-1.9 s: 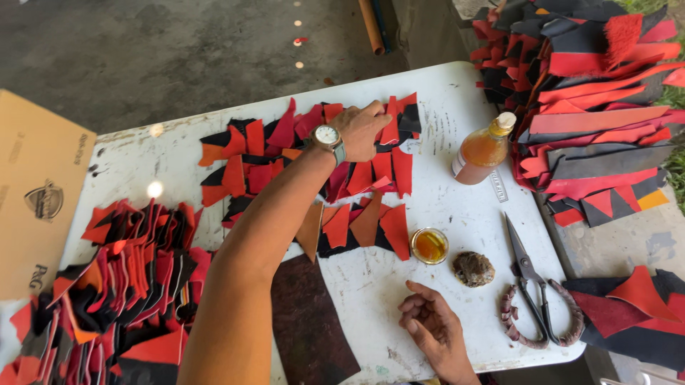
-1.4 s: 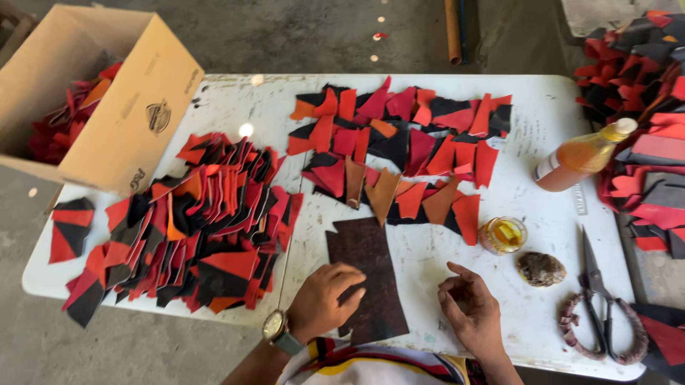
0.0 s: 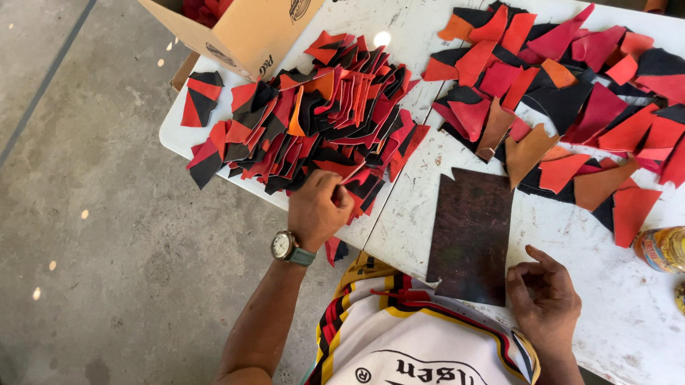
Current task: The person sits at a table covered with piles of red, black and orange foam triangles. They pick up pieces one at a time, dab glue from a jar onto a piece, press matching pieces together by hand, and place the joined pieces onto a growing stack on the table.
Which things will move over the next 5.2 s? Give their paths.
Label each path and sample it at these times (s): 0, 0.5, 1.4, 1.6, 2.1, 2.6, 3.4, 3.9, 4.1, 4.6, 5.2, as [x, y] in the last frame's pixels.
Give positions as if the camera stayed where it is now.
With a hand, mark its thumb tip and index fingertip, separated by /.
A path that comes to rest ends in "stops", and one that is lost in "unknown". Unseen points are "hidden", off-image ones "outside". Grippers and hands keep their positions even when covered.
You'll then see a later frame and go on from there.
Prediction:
black and crimson patchwork piece: [349, 176] [378, 184] [540, 220] [536, 229] [524, 247] [516, 255] [514, 267] [502, 271] [505, 260] [518, 281] [513, 289]
left hand: [340, 188]/[337, 180] [353, 184]/[354, 173] [528, 213]/[535, 191] [528, 216]/[537, 200] [531, 239]/[540, 221] [519, 237]/[520, 232] [517, 260]/[520, 238] [503, 248]/[507, 243] [503, 240]/[509, 238] [522, 247]/[529, 236] [527, 257]/[525, 221]
right hand: [512, 273]/[531, 250] [494, 271]/[541, 228] [587, 230]/[679, 214] [586, 233]/[670, 213] [576, 243]/[628, 216] [564, 256]/[613, 216] [545, 258]/[571, 223] [542, 265]/[563, 233] [538, 266]/[561, 244] [573, 346]/[601, 279] [556, 319]/[573, 253]

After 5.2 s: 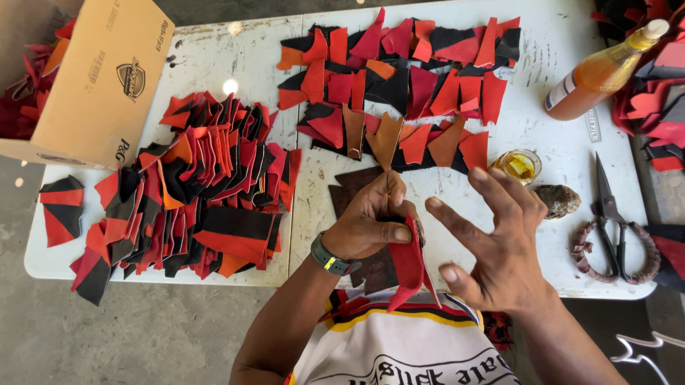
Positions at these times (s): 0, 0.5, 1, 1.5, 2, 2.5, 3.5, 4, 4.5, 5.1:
black and crimson patchwork piece: [409, 262] [410, 261] [408, 227] [407, 175] [416, 165] [401, 175] [433, 172] [434, 186] [432, 176] [422, 172]
left hand: [404, 231]/[393, 201] [409, 232]/[393, 202] [405, 208]/[376, 189] [412, 182]/[378, 144] [428, 189]/[432, 175] [402, 198]/[403, 171] [432, 208]/[437, 172] [428, 218]/[437, 185] [444, 215]/[448, 183] [432, 207]/[437, 175]
right hand: [438, 274]/[431, 213] [444, 273]/[434, 223] [426, 261]/[451, 216] [432, 200]/[466, 157] [439, 194]/[471, 156] [507, 194]/[523, 165] [475, 254]/[476, 201] [480, 224]/[494, 170] [467, 224]/[472, 175] [464, 231]/[465, 191]

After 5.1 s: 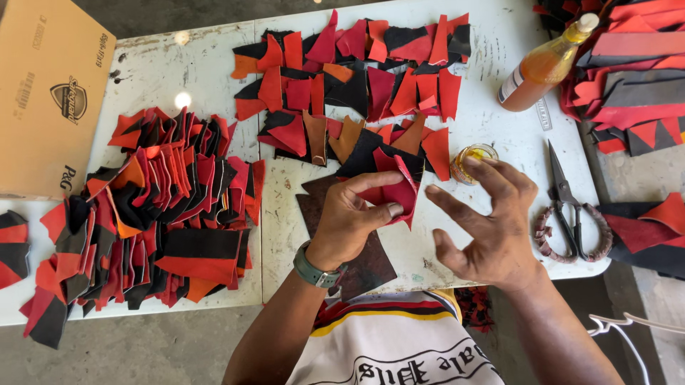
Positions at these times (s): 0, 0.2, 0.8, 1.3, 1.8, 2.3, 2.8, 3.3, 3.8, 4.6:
black and crimson patchwork piece: [385, 175] [385, 171] [371, 177] [374, 172] [403, 187] [394, 180] [378, 170] [387, 171] [378, 170] [374, 174]
left hand: [399, 209]/[401, 177] [393, 208]/[394, 176] [373, 208]/[374, 183] [375, 207]/[376, 180] [396, 220]/[400, 190] [397, 215]/[398, 186] [387, 208]/[386, 178] [391, 215]/[392, 170] [386, 208]/[383, 165] [383, 213]/[381, 171]
right hand: [430, 231]/[427, 193] [428, 235]/[423, 199] [471, 196]/[476, 167] [486, 200]/[495, 175] [444, 249]/[446, 190] [433, 260]/[431, 217] [481, 203]/[491, 179] [480, 181]/[479, 167] [464, 189]/[477, 162] [486, 208]/[495, 179]

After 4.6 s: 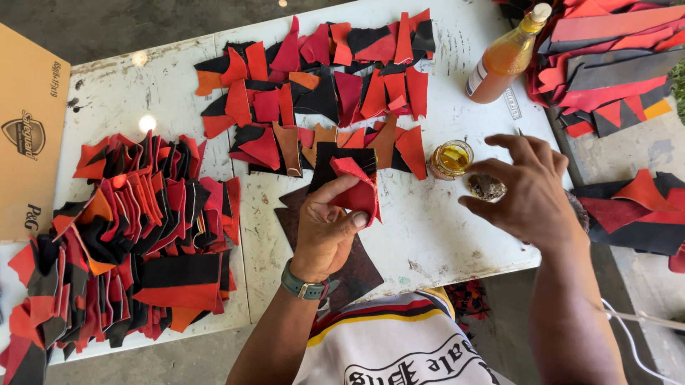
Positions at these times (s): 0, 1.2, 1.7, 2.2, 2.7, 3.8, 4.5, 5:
black and crimson patchwork piece: [349, 182] [371, 188] [374, 190] [364, 182] [355, 176] [363, 188] [357, 184] [368, 202]
left hand: [361, 220]/[356, 178] [369, 222]/[370, 177] [370, 226]/[372, 181] [387, 224]/[381, 181] [382, 217]/[373, 180] [384, 226]/[381, 187] [382, 223]/[374, 179] [392, 238]/[390, 187]
right hand: [464, 204]/[471, 173] [407, 272]/[402, 226] [403, 257]/[404, 218] [411, 250]/[417, 197] [415, 277]/[413, 238] [428, 250]/[429, 194] [426, 282]/[412, 241] [416, 240]/[406, 192]

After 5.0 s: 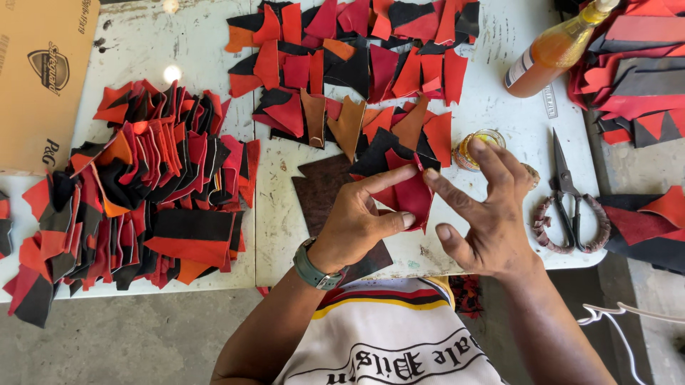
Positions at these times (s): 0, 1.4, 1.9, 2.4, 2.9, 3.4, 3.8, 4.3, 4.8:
black and crimson patchwork piece: [398, 176] [388, 170] [364, 134] [402, 8] [413, 3] [411, 14] stops
left hand: [411, 219]/[415, 168] [394, 209]/[397, 163] [376, 168]/[370, 126] [407, 47]/[406, 3] [410, 38]/[416, 1] [401, 27]/outside [375, 94]/[360, 42] [272, 265]/[266, 254] [246, 248]/[222, 227]
right hand: [437, 222]/[434, 173] [464, 202]/[469, 157] [455, 218]/[453, 179] [430, 227]/[435, 192] [424, 233]/[431, 200] [418, 224]/[421, 201] unknown

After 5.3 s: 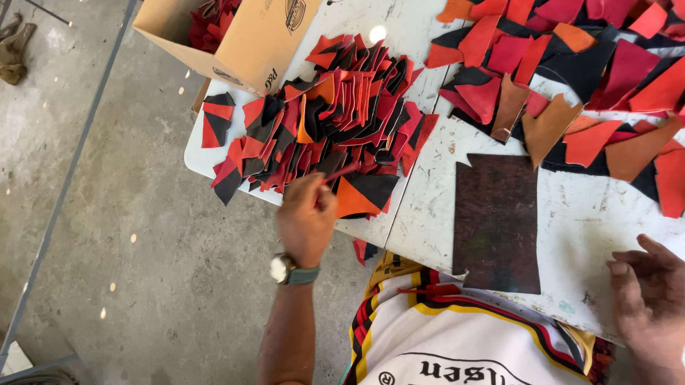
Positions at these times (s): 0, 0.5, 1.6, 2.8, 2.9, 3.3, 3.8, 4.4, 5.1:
black and red striped patchwork piece: [338, 173] [537, 208] [572, 202] [555, 205] [553, 207] [561, 203] [577, 211] [582, 196] [583, 209]
left hand: [324, 184]/[321, 173] [524, 206]/[531, 183] [544, 196]/[550, 184] [536, 195]/[531, 186] [534, 195]/[526, 188] [536, 183]/[538, 169] [550, 187]/[533, 173] [566, 177]/[540, 168] [573, 197]/[575, 187]
right hand: [617, 267]/[640, 255] [545, 203]/[611, 145] [589, 215]/[656, 178] [592, 219]/[647, 186] [594, 218]/[646, 187] [600, 218]/[652, 196] [623, 218]/[679, 204] [618, 222]/[666, 208] [641, 239]/outside

